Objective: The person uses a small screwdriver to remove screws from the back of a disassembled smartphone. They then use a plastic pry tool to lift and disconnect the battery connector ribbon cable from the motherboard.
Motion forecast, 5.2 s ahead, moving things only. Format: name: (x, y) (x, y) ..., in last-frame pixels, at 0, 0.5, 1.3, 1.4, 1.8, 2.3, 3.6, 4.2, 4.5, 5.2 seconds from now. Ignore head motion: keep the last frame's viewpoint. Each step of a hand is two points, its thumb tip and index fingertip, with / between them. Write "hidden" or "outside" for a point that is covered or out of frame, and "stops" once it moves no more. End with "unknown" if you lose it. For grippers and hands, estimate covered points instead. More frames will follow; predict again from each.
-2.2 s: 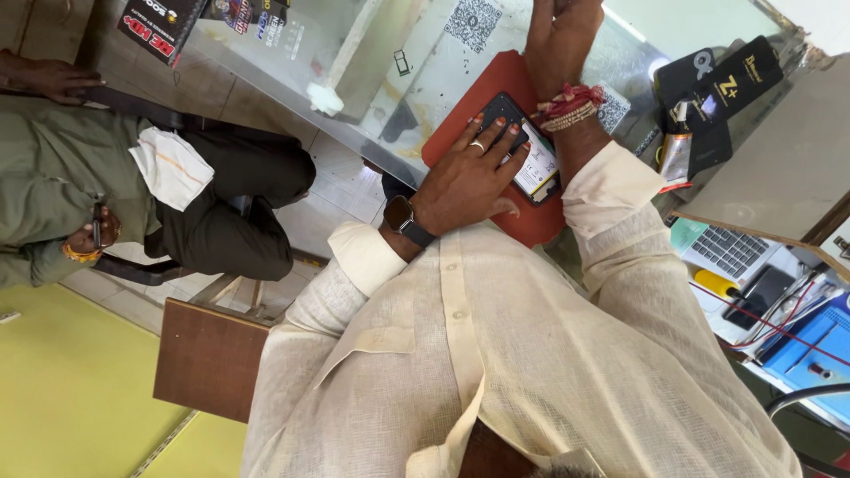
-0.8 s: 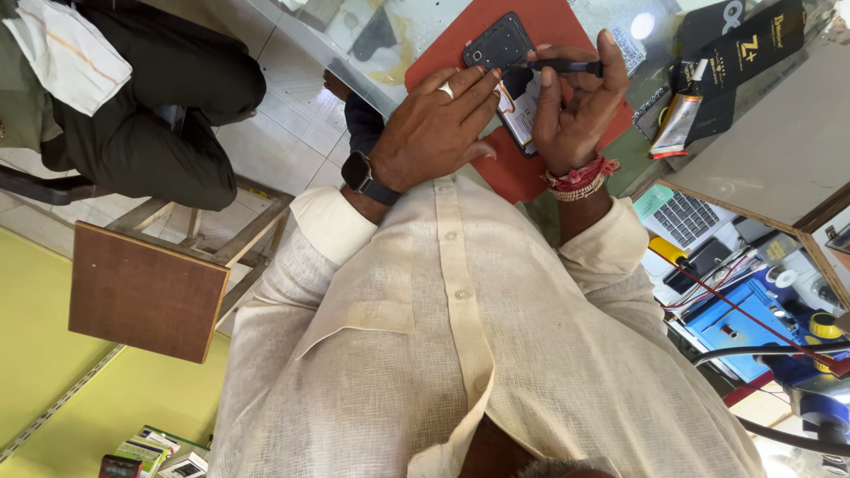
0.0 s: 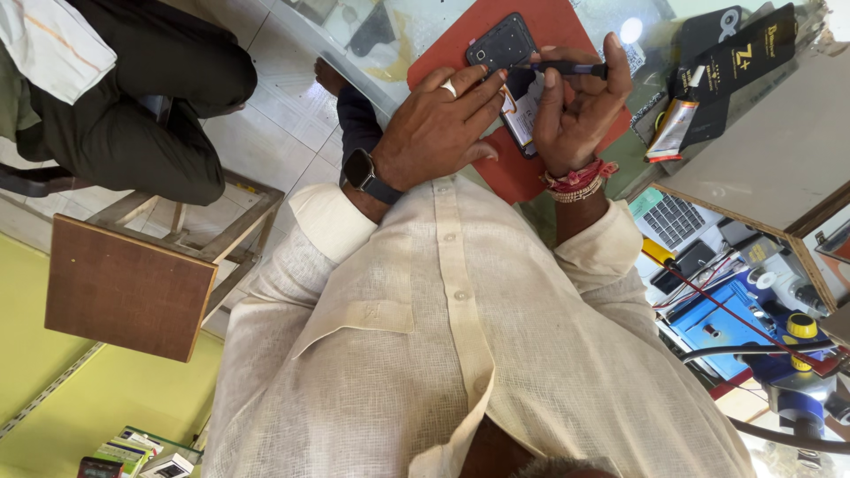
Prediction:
small black and blue screwdriver: (566, 68) (564, 70) (547, 69) (534, 69) (493, 53) (514, 45) (517, 34) outside hidden hidden
right hand: (552, 72)/(611, 39) (552, 71)/(608, 40) (540, 70)/(582, 42) (531, 66)/(562, 35) (503, 52)/(509, 26) (498, 32)/outside (509, 31)/outside outside unknown

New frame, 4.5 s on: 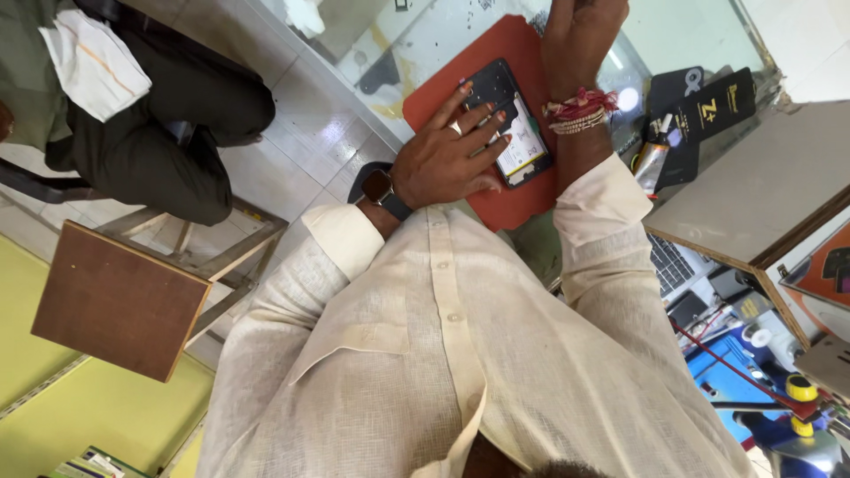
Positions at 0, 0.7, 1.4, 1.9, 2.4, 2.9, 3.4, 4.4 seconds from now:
small black and blue screwdriver: hidden hidden (572, 58) (564, 69) (567, 77) (535, 139) (509, 152) (507, 160)
left hand: (494, 190)/(505, 140) (495, 195)/(504, 140) (469, 77)/(488, 79) (471, 82)/(484, 87) (478, 93)/(488, 91) (476, 114)/(485, 111) (478, 122)/(483, 123) (483, 129)/(489, 125)

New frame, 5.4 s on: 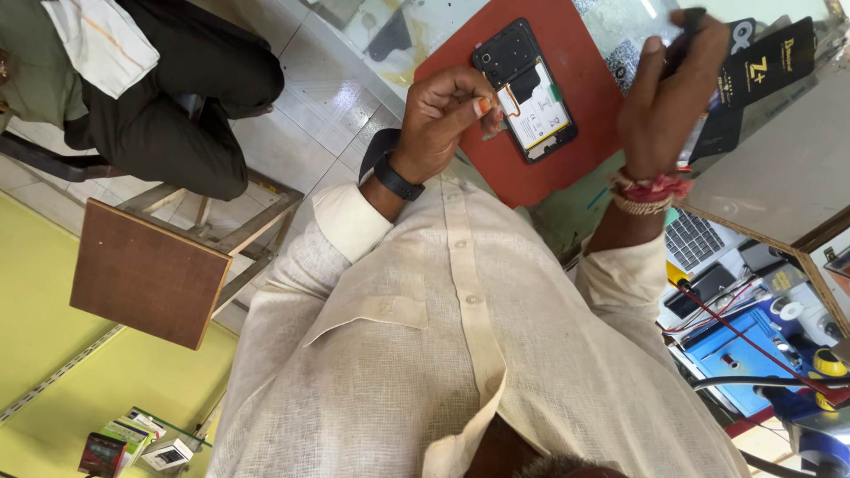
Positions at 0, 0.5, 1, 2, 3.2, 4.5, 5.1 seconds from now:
small black and blue screwdriver: (683, 37) (579, 122) (572, 126) (574, 121) (583, 64) (555, 53) (543, 43)
left hand: (482, 101)/(489, 101) (487, 111)/(492, 109) (489, 114)/(495, 110) (492, 115)/(498, 110) (503, 115)/(504, 94) (500, 177)/(507, 150) (497, 190)/(510, 156)
right hand: (645, 43)/(668, 32) (563, 124)/(668, 98) (557, 129)/(648, 99) (554, 125)/(647, 94) (571, 60)/(624, 30) (549, 50)/(571, 12) (531, 47)/(555, 1)

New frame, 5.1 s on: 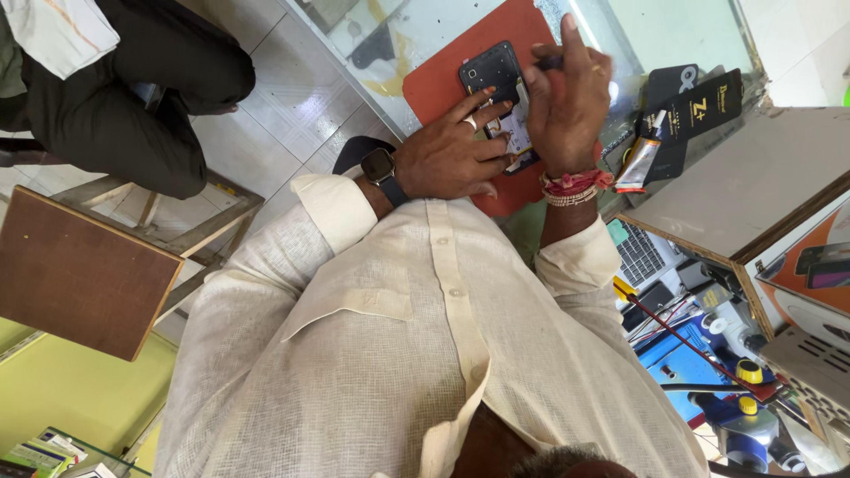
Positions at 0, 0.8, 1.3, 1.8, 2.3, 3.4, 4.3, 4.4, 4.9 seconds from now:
small black and blue screwdriver: (550, 62) hidden hidden (564, 75) (550, 100) (523, 104) (503, 102) (502, 98) (506, 95)
left hand: (489, 197)/(504, 166) (486, 200)/(505, 166) (490, 198)/(505, 159) (480, 182)/(488, 147) (479, 168)/(483, 132) (482, 182)/(493, 141) stops
right hand: (537, 65)/(567, 26) outside outside (539, 76)/(609, 40) (523, 104)/(577, 70) (511, 104)/(549, 66) (497, 102)/(516, 67) (503, 99)/(513, 63) (491, 97)/(513, 55)

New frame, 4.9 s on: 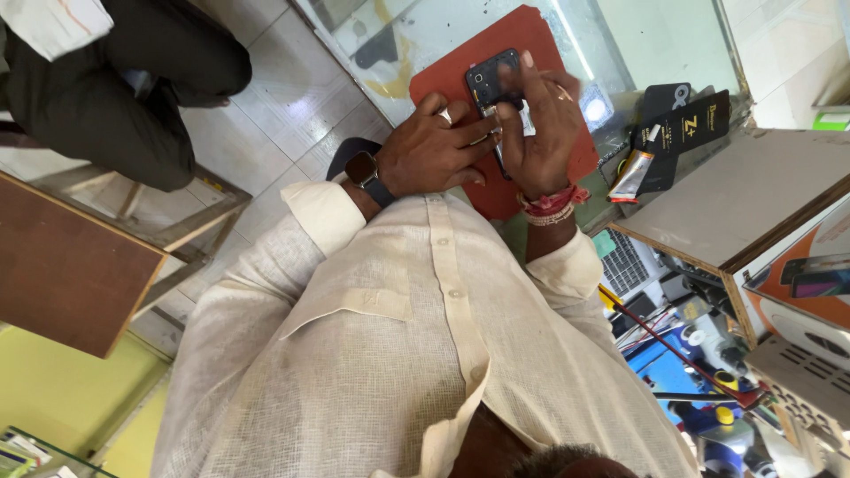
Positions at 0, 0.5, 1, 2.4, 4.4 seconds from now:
small black and blue screwdriver: (511, 96) (522, 89) (535, 98) (533, 97) (575, 5)
left hand: (478, 183)/(493, 141) (471, 58)/(473, 45) (462, 54)/(460, 41) (456, 59)/(455, 47) (488, 30)/outside
right hand: (496, 97)/(521, 56) (506, 95)/(540, 67) (514, 95)/(565, 62) (515, 93)/(570, 60) outside

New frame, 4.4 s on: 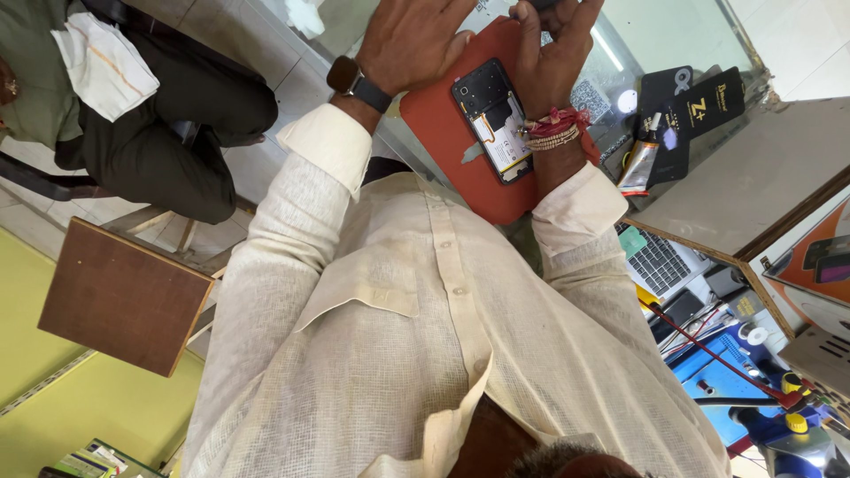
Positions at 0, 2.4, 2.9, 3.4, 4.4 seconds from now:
left hand: (464, 39)/outside (488, 146)/(486, 107) (489, 145)/(486, 108) (479, 140)/(480, 111) (480, 154)/(471, 121)

